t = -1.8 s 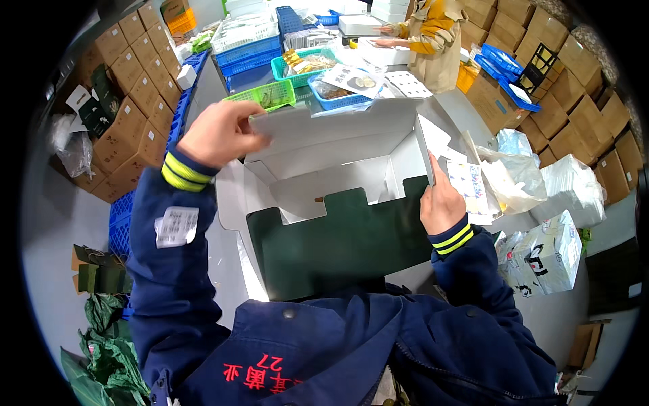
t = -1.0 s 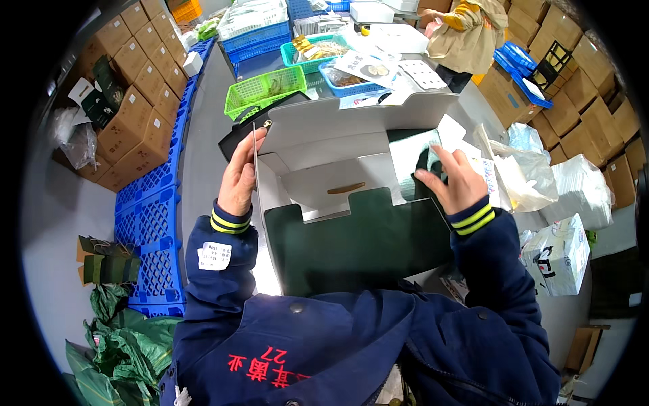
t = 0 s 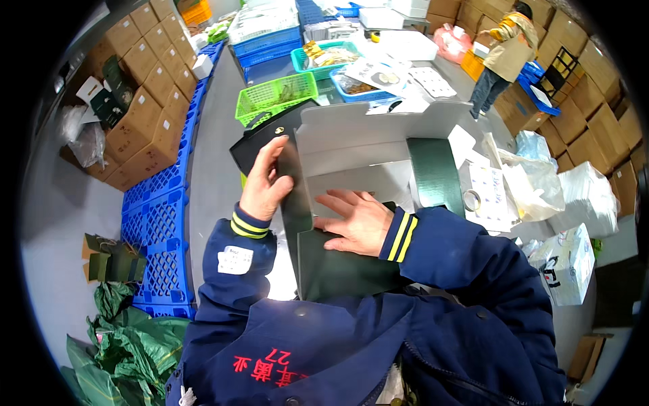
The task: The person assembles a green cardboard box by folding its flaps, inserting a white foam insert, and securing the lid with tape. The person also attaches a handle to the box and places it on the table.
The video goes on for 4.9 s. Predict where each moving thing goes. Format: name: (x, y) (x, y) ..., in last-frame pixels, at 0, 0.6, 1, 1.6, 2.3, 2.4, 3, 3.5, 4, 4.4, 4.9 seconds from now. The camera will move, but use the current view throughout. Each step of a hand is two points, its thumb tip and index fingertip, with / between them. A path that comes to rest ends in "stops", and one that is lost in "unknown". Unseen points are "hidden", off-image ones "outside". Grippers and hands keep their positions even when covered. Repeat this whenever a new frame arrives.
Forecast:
dark green cardboard box: (370, 198) (364, 201) (374, 214) (372, 219) (370, 217) (365, 219) (441, 157) (382, 241) (370, 228) stops
white foam box insert: (460, 143) (460, 143) (460, 143) (460, 143) (460, 143) (460, 143) (460, 143) (460, 143) (460, 143) (450, 136) (445, 143)
gold anchor-ended handle strip: hidden hidden hidden hidden hidden hidden hidden (399, 306) (391, 264) stops
left hand: (295, 181)/(285, 139) (314, 189)/(285, 140) (304, 184)/(305, 164) (310, 209)/(313, 145) (308, 193)/(287, 138) (257, 175)/(254, 160) (187, 136)/(229, 97) (337, 286)/(321, 262) (251, 228)/(246, 214) (449, 93)/(450, 76) (412, 100)/(397, 89)
right hand: (331, 246)/(318, 223) (369, 183)/(350, 169) (431, 164)/(436, 139) (419, 200)/(415, 133) (426, 189)/(430, 130) (446, 171)/(449, 142) (616, 171)/(584, 134) (436, 258)/(432, 250) (454, 205)/(450, 205) (436, 163)/(444, 166) (439, 177)/(437, 183)

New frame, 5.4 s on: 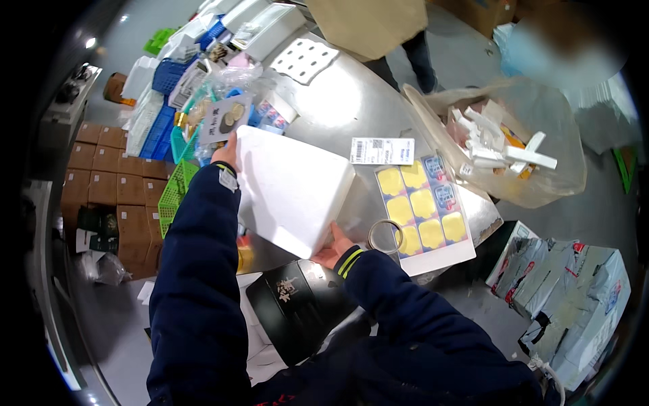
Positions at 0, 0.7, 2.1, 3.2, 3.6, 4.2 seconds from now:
dark green cardboard box: (289, 310) (289, 310) (289, 310) (289, 310) (271, 296) (252, 296)
white foam box insert: (291, 191) (128, 243) (237, 315) (248, 317) stops
right hand: (333, 221)/(313, 235) (236, 119)/(217, 83) (230, 265)/(223, 256) (236, 305)/(224, 306) (284, 319)/(267, 306) (256, 295)/(253, 261)

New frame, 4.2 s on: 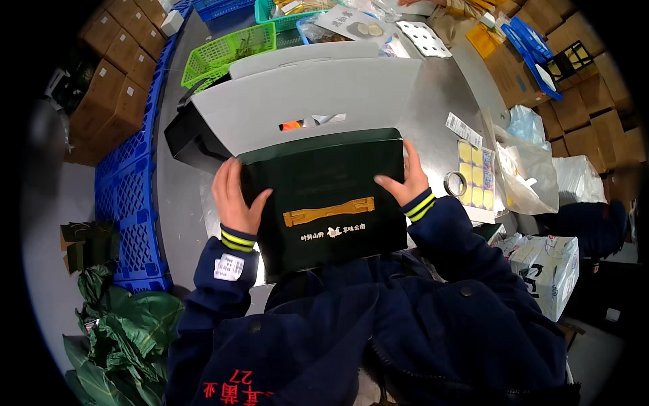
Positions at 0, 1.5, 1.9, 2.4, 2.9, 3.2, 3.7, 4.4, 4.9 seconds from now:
dark green cardboard box: (324, 188) (319, 183) (319, 186) (324, 187) (316, 189) (314, 185) (305, 211) (310, 216) (313, 219)
gold slotted handle strap: (329, 211) (325, 216) (326, 214) (330, 209) (323, 210) (323, 213) (324, 235) (325, 270) (344, 260)
gold anchor-ended handle strip: hidden hidden hidden hidden hidden hidden (338, 271) (343, 262) (347, 256)
left hand: (257, 184)/(238, 160) (258, 175)/(257, 166) (264, 169)/(263, 157) (261, 166)/(261, 156) (258, 170)/(252, 161) (252, 201)/(247, 191) (230, 328)/(265, 315) (238, 303)/(239, 296) (305, 267)/(297, 272)
right hand: (380, 178)/(398, 143) (367, 150)/(367, 145) (360, 150)/(364, 141) (369, 146)/(378, 133) (343, 214)/(345, 200) (346, 216)/(343, 204) (508, 187)/(495, 173) (350, 254)/(342, 252) (327, 256)/(321, 255)

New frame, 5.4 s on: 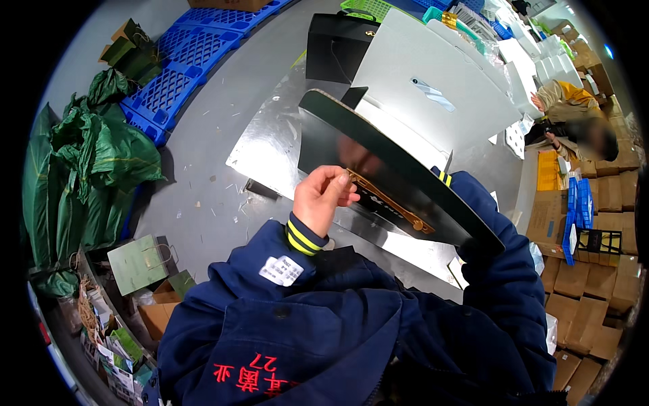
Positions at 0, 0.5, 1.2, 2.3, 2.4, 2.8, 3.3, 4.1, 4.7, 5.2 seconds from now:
left hand: (343, 175)/(348, 178) (343, 179)/(345, 180) (357, 191)/(347, 176) (410, 226)/(414, 220) (410, 225)/(414, 219) (415, 227)/(419, 228) (409, 223)/(421, 224) (407, 214)/(417, 223) (415, 228)/(420, 219) (410, 211)/(410, 230)
right hand: (375, 184)/(363, 181) (363, 184)/(351, 173) unknown

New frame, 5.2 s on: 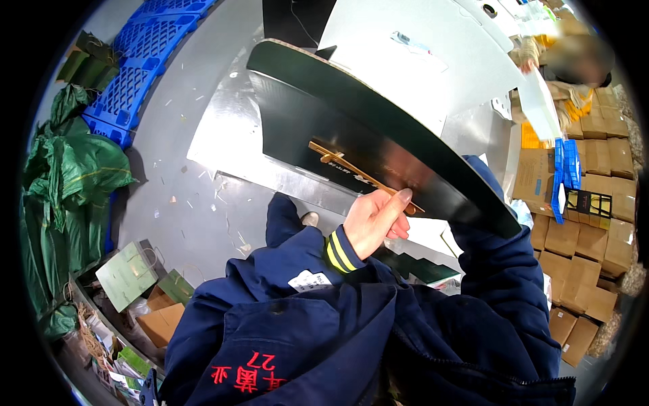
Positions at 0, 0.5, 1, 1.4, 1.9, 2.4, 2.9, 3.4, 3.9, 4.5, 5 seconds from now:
dark green cardboard box: hidden (380, 106) (377, 113) (375, 109) (372, 111) (381, 117) (381, 117) (381, 117) (381, 117) (381, 117) (370, 132)
gold slotted handle strap: (365, 177) (375, 169) (364, 165) (366, 162) (361, 168) (359, 207) (382, 197) (385, 193) (366, 204) (328, 258) (220, 98)
left hand: (404, 193)/(405, 212) (415, 188)/(403, 214) (320, 159)/(320, 161) (332, 155)/(332, 172) (324, 155)/(333, 177) (322, 215)/(331, 201) (349, 205)/(361, 196) (346, 197)/(369, 186) (334, 202)/(366, 198) (334, 233)/(361, 220) (264, 135)/(261, 118)

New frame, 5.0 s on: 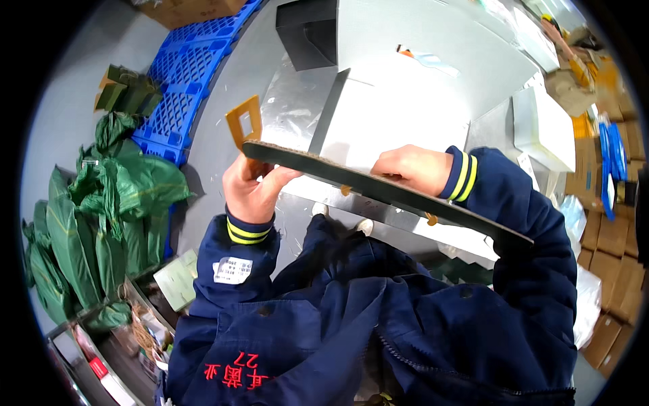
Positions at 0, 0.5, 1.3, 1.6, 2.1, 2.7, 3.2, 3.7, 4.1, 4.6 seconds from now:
dark green cardboard box: (396, 147) (400, 132) (402, 127) (400, 129) (401, 128) (401, 133) (401, 115) (400, 128) stops
gold slotted handle strap: (250, 140) (261, 146) (260, 132) (262, 131) (412, 215) (433, 219) (434, 206) (428, 213) (427, 210) (420, 210)
gold anchor-ended handle strip: (388, 198) (405, 189) (422, 202) (405, 153) (425, 147) (422, 140) (424, 167) (424, 196) (424, 199) (482, 102)
left hand: (291, 166)/(287, 152) (306, 161)/(291, 145) (306, 140)/(294, 127) (306, 142)/(296, 129) (410, 217)/(402, 205) (418, 213)/(412, 209) (420, 200)/(412, 199) (415, 206)/(409, 207) (422, 204)/(414, 207) (414, 213)/(406, 202)
right hand: (387, 184)/(379, 179) (384, 162)/(373, 158) (400, 142)/(385, 126) (407, 123)/(397, 110) (426, 130)/(413, 119) (420, 129)/(410, 119) (426, 129)/(420, 114) (430, 131)/(425, 113) (426, 138)/(424, 114) (482, 124)/(481, 97)

